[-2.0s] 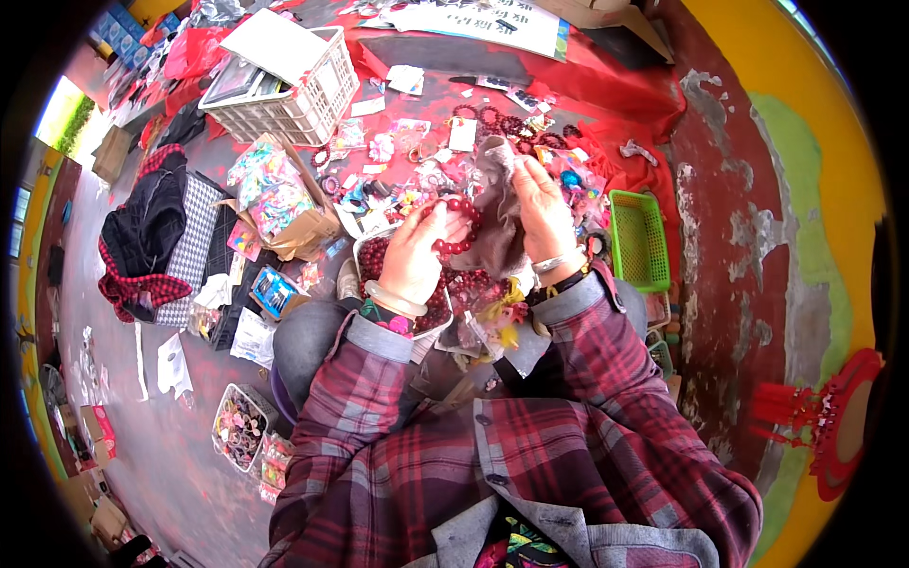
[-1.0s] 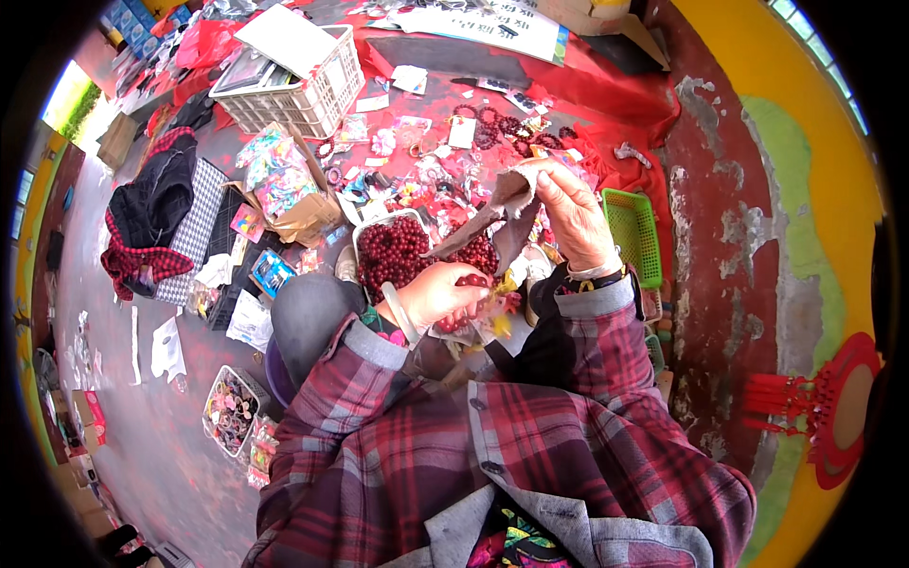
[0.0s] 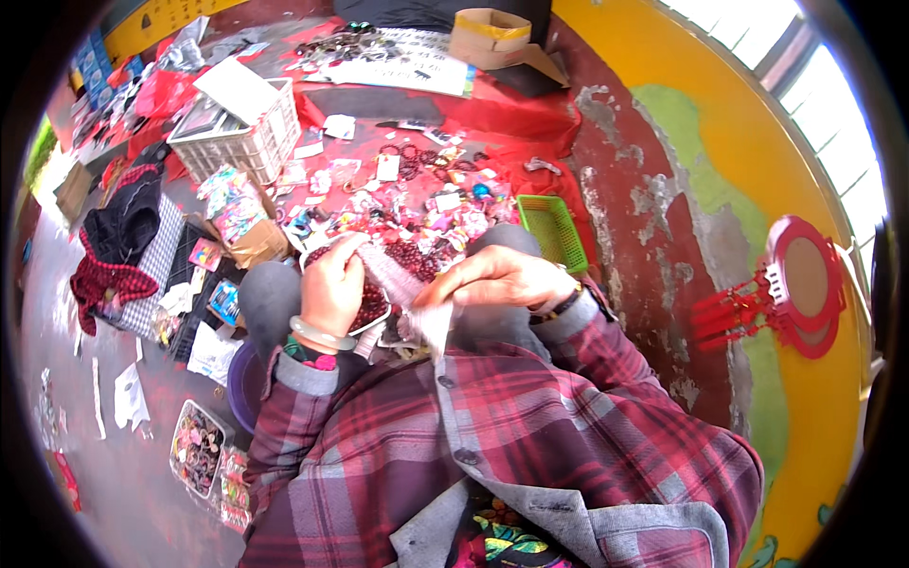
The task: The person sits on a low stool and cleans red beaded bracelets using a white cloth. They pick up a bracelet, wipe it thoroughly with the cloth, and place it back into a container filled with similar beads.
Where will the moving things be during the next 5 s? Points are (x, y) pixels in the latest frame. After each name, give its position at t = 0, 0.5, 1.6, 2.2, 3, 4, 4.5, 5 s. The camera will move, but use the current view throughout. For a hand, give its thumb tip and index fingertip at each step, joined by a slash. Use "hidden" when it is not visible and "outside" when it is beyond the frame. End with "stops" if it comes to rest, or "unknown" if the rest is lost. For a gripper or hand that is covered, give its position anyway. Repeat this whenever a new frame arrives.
pale pinkish-grey cleaning cloth: (406, 291) (430, 265) (444, 267) (433, 268) (437, 271) stops
red beaded bracelet: (429, 284) (449, 295) (400, 270) (394, 294) (394, 296) (394, 305) (394, 295) (394, 290)
left hand: (355, 256)/(363, 235) (453, 327)/(480, 309) (405, 278)/(393, 252) (384, 274)/(385, 267) (383, 274)/(389, 271) (390, 283)/(394, 284) (378, 274)/(386, 274) (370, 270)/(378, 266)
right hand: (458, 290)/(436, 297) (398, 285)/(409, 280) (417, 260)/(410, 253) (408, 274)/(398, 264) (406, 275)/(400, 265) (406, 277)/(405, 273) (406, 273)/(398, 268) (397, 285)/(394, 284)

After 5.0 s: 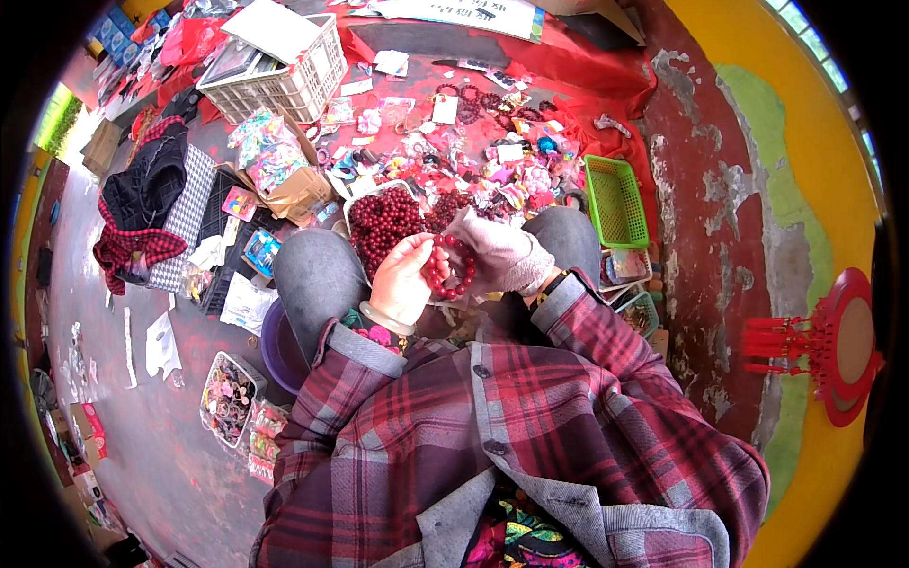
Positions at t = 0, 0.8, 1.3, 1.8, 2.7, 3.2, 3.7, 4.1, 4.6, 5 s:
left hand: (422, 244)/(432, 238) (424, 246)/(431, 249) (439, 253)/(440, 252) (414, 242)/(423, 233) (424, 246)/(433, 245) (423, 243)/(436, 253) (423, 244)/(437, 250) (439, 255)/(452, 265) (429, 247)/(449, 260) (437, 250)/(451, 268)
right hand: (452, 261)/(448, 257) (457, 246)/(451, 245) (462, 259)/(459, 249) (459, 248)/(443, 249) (460, 240)/(449, 249) (463, 270)/(460, 253) (461, 247)/(457, 243) (463, 236)/(457, 247) (452, 243)/(450, 258) (453, 244)/(456, 260)

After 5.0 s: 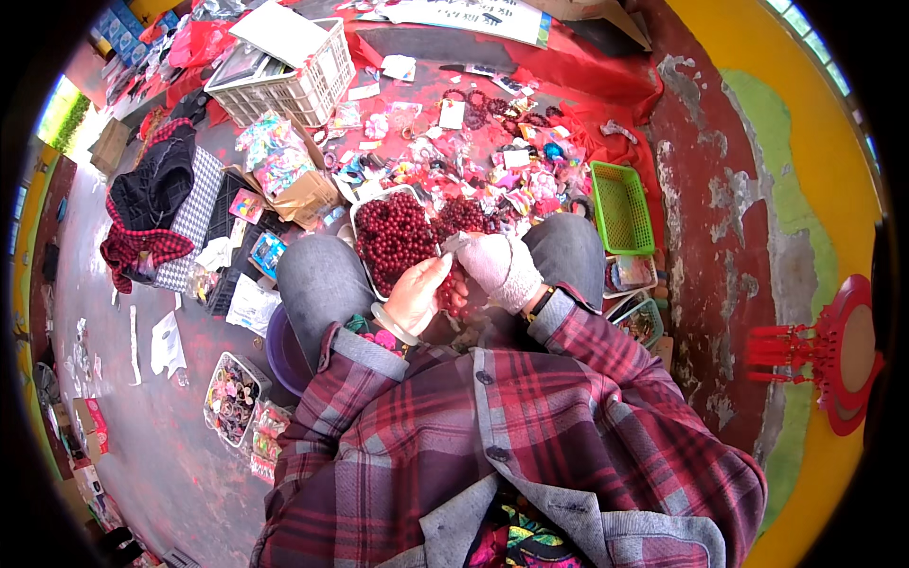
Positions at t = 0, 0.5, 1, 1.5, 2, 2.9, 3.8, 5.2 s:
pale pinkish-grey cleaning cloth: (497, 268) (495, 269) (498, 268) (511, 260) (511, 261) (519, 229) (541, 176) (486, 232)
red beaded bracelet: (453, 290) (446, 288) (444, 271) (470, 273) (377, 207) hidden hidden hidden
left hand: (440, 255)/(455, 274) (436, 254)/(448, 268) (414, 243)/(429, 249) (437, 265)/(441, 266) (380, 211)/(380, 214) (408, 259)/(401, 256) (464, 264)/(450, 241) (404, 239)/(420, 239)
right hand: (457, 250)/(459, 266) (461, 271)/(455, 265) (458, 251)/(447, 257) (485, 251)/(476, 247) (494, 251)/(493, 242) (520, 193)/(504, 203) (546, 149)/(541, 158) (446, 236)/(445, 227)

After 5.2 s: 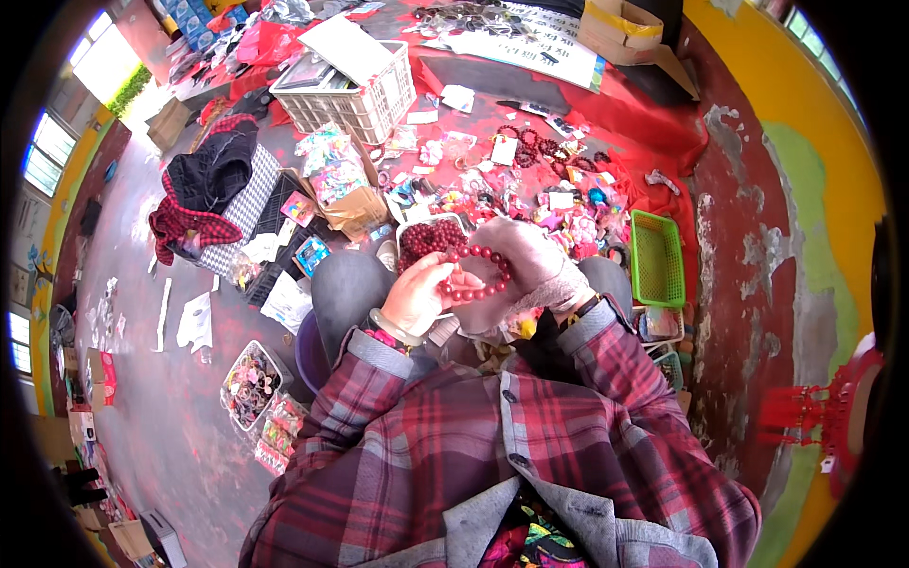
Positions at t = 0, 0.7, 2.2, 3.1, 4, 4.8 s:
pale pinkish-grey cleaning cloth: (520, 267) (515, 300) stops
red beaded bracelet: (474, 273) (485, 315) (474, 308) (474, 309) (468, 316) (470, 327)
left hand: (444, 263)/(458, 264) (467, 292)/(488, 305) (463, 289)/(469, 293) (455, 283)/(462, 284) (463, 289)/(470, 293) (473, 299)/(477, 304)
right hand: (483, 266)/(483, 257) (474, 279)/(477, 282) (485, 273)/(476, 284) (482, 267)/(472, 283) (482, 278)/(475, 288) (477, 291)/(476, 293)

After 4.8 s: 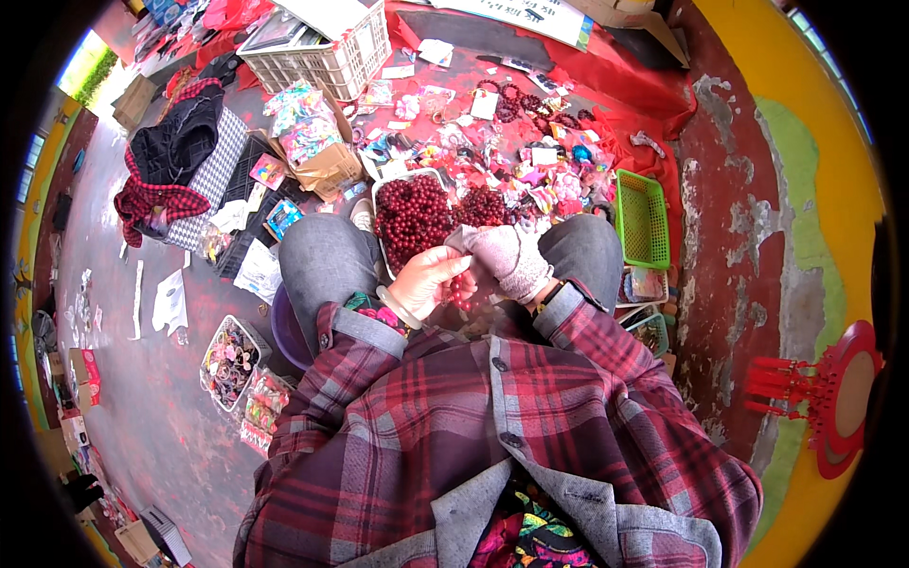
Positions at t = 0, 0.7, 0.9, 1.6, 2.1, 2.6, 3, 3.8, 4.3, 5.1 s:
red beaded bracelet: (459, 288) (452, 290) (465, 275) (463, 274) (459, 281) (458, 273) (464, 270) (457, 273) (465, 276) (464, 274)
left hand: (461, 257)/(465, 263) (456, 254)/(460, 259) (450, 249)/(458, 253) (450, 250)/(456, 254) (452, 251)/(457, 258) (445, 243)/(454, 249) stops
right hand: (465, 249)/(463, 251) (467, 239)/(466, 252) (473, 223)/(468, 237) (476, 223)/(463, 238) (469, 239)/(463, 254) (472, 236)/(464, 243) stops

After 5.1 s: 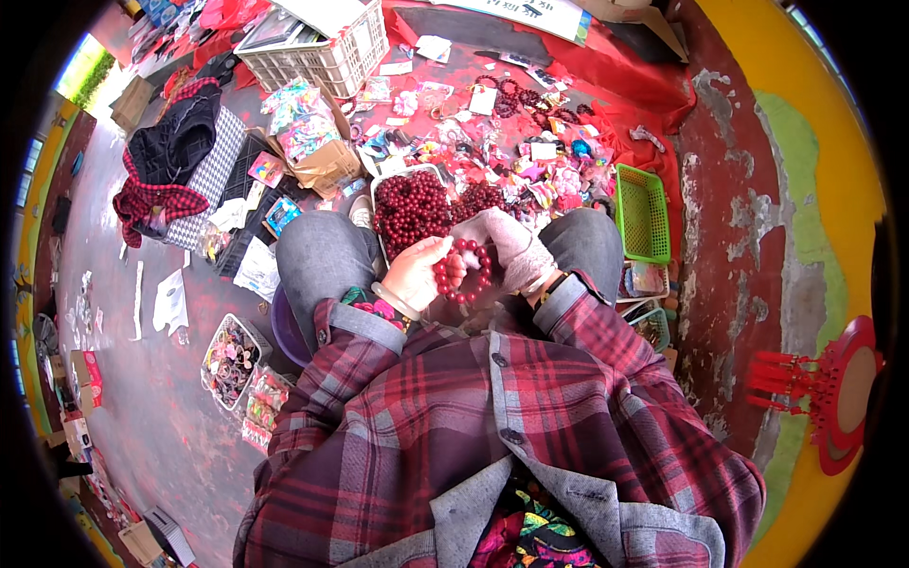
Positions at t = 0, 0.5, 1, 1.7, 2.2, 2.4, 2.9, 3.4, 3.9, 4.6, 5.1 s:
pale pinkish-grey cleaning cloth: (511, 250) (507, 257) (508, 254) (511, 252) (514, 249) (513, 254) (516, 251) (513, 253) (514, 251) (517, 252) (496, 236)
left hand: (443, 239)/(453, 248) (449, 242)/(459, 255) (434, 231)/(449, 241) (435, 233)/(448, 240) (442, 238)/(452, 253) (431, 232)/(443, 243) (440, 238)/(455, 250) (443, 238)/(458, 250) (434, 233)/(451, 247) (436, 235)/(454, 248) (436, 221)/(468, 218)
right hand: (470, 227)/(462, 230) (466, 245)/(464, 251) (467, 230)/(460, 245) (469, 247)/(463, 251) (475, 223)/(467, 238) (476, 243)/(472, 252) (473, 237)/(465, 243) (481, 236)/(472, 246) (478, 221)/(471, 244) (499, 211)/(482, 229) (465, 234)/(463, 214)

